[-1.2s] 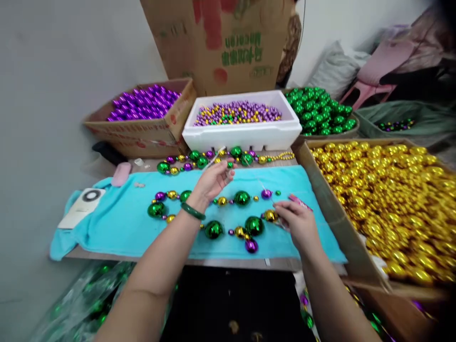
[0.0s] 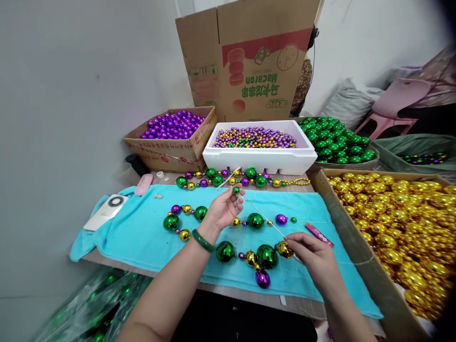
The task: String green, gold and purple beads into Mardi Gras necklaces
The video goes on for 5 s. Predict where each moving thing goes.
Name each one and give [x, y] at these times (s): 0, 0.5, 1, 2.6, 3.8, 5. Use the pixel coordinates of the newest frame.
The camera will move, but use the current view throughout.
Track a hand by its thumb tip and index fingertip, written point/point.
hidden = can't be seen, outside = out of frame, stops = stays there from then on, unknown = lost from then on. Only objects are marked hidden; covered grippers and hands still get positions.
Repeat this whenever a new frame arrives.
green, gold and purple bead strand: [225, 247] [225, 247] [225, 247] [213, 231] [215, 223] [196, 244]
small green bead: [236, 191] [236, 193] [258, 207] [315, 230] hidden hidden
left hand: [234, 189]/[240, 185] [234, 189]/[241, 187] [257, 200]/[262, 201] [191, 243]/[197, 224] [153, 217]/[160, 213] [259, 235]/[259, 239]
right hand: [286, 241]/[285, 242] [286, 241]/[286, 243] [280, 238]/[279, 238] [383, 226]/[390, 221] unknown

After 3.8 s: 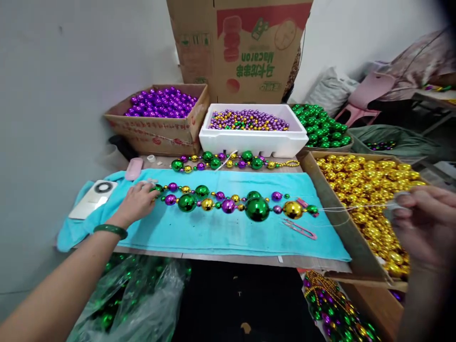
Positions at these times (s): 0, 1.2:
green, gold and purple bead strand: [217, 203] [209, 218]
left hand: [153, 200]/[159, 196] [264, 207]/[263, 212]

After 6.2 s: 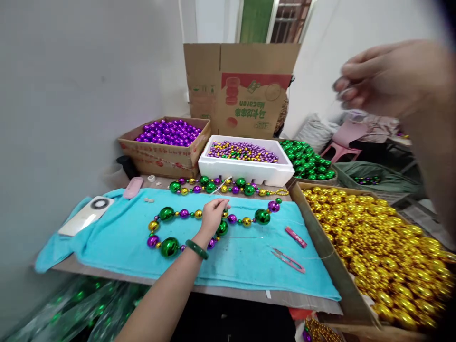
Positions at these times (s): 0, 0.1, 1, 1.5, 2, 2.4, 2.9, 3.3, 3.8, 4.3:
green, gold and purple bead strand: [199, 226] [202, 226] [209, 245] [212, 241] [209, 238] [211, 234] [213, 232] stops
pink thread snips: [289, 260] [289, 260] [289, 260] [289, 260] [289, 260] [289, 260] [285, 258] [298, 241] [281, 241] [280, 242]
left hand: [227, 201]/[230, 202] [236, 201]/[238, 203] [257, 217]/[258, 219] [261, 221]/[263, 223] [261, 225]/[259, 227] [255, 222]/[254, 223] [250, 219]/[249, 222] [258, 220]/[255, 224] [261, 229]/[259, 233] [265, 233]/[263, 238]
right hand: [332, 77]/[340, 73] [330, 78]/[339, 73] [267, 81]/[269, 83] [256, 110]/[266, 111] [289, 143]/[283, 143] [290, 251]/[291, 246] [289, 261]/[294, 263] [294, 241]/[293, 244] [276, 230]/[268, 238] [275, 232]/[266, 240]

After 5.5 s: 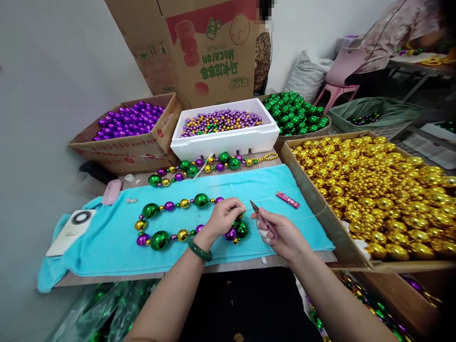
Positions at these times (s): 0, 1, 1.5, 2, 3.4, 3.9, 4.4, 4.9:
green, gold and purple bead strand: [185, 223] [186, 224] [188, 222] [185, 224] [163, 205] [168, 197] [172, 191] [174, 193]
pink thread snips: [262, 219] [274, 216] [277, 217] [281, 218] stops
length of white thread: hidden hidden [232, 198] [312, 170] [314, 207] stops
left hand: [244, 208]/[245, 214] [233, 199]/[233, 204] [230, 198]/[230, 202] [228, 200]/[227, 204] outside unknown
right hand: [258, 209]/[253, 217] [271, 215]/[272, 213] [234, 200]/[230, 204] [396, 128]/[385, 124] [257, 9]/[257, 13] unknown

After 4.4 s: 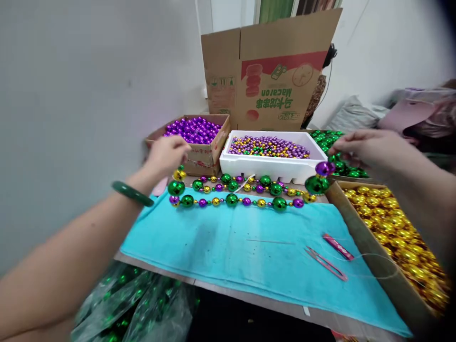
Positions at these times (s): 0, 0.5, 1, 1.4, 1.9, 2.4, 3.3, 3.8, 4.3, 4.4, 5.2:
green, gold and purple bead strand: [232, 200] [236, 202] [238, 202] [221, 204] [226, 205] [226, 206] [224, 205] [224, 205] [228, 205] [230, 204] [226, 206]
left hand: [186, 145]/[187, 151] [210, 177]/[207, 182] [218, 182]/[216, 185] [246, 229]/[246, 228] [279, 241]/[274, 241] [277, 243]/[272, 244] [274, 253]/[273, 256] [274, 239]/[274, 241] [290, 236]/[290, 232] [291, 223]/[292, 218] [286, 212]/[285, 212]

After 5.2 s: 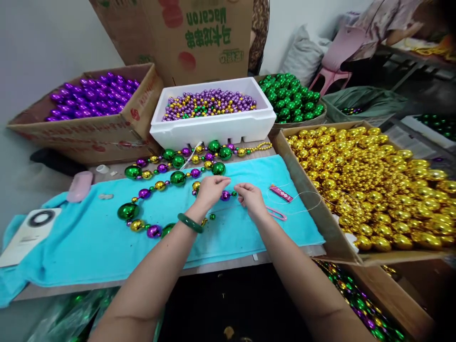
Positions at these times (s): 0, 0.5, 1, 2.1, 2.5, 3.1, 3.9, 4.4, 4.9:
green, gold and purple bead strand: [161, 193] [167, 186] [169, 187] [167, 186] stops
length of white thread: [309, 201] [314, 197] [311, 196] [290, 142] [296, 178] [259, 187] [262, 188] [257, 176] [255, 179]
left hand: [231, 179]/[232, 178] [239, 175]/[237, 178] [230, 174]/[227, 175] [228, 174]/[225, 175] [224, 176]/[222, 177] stops
right hand: [236, 186]/[238, 189] [277, 179]/[275, 182] [326, 173]/[320, 173] [289, 72]/[298, 77] [276, 156]/[275, 157] [266, 180]/[263, 182] [275, 185]/[276, 186] [264, 168]/[266, 170] [269, 169]/[268, 166]

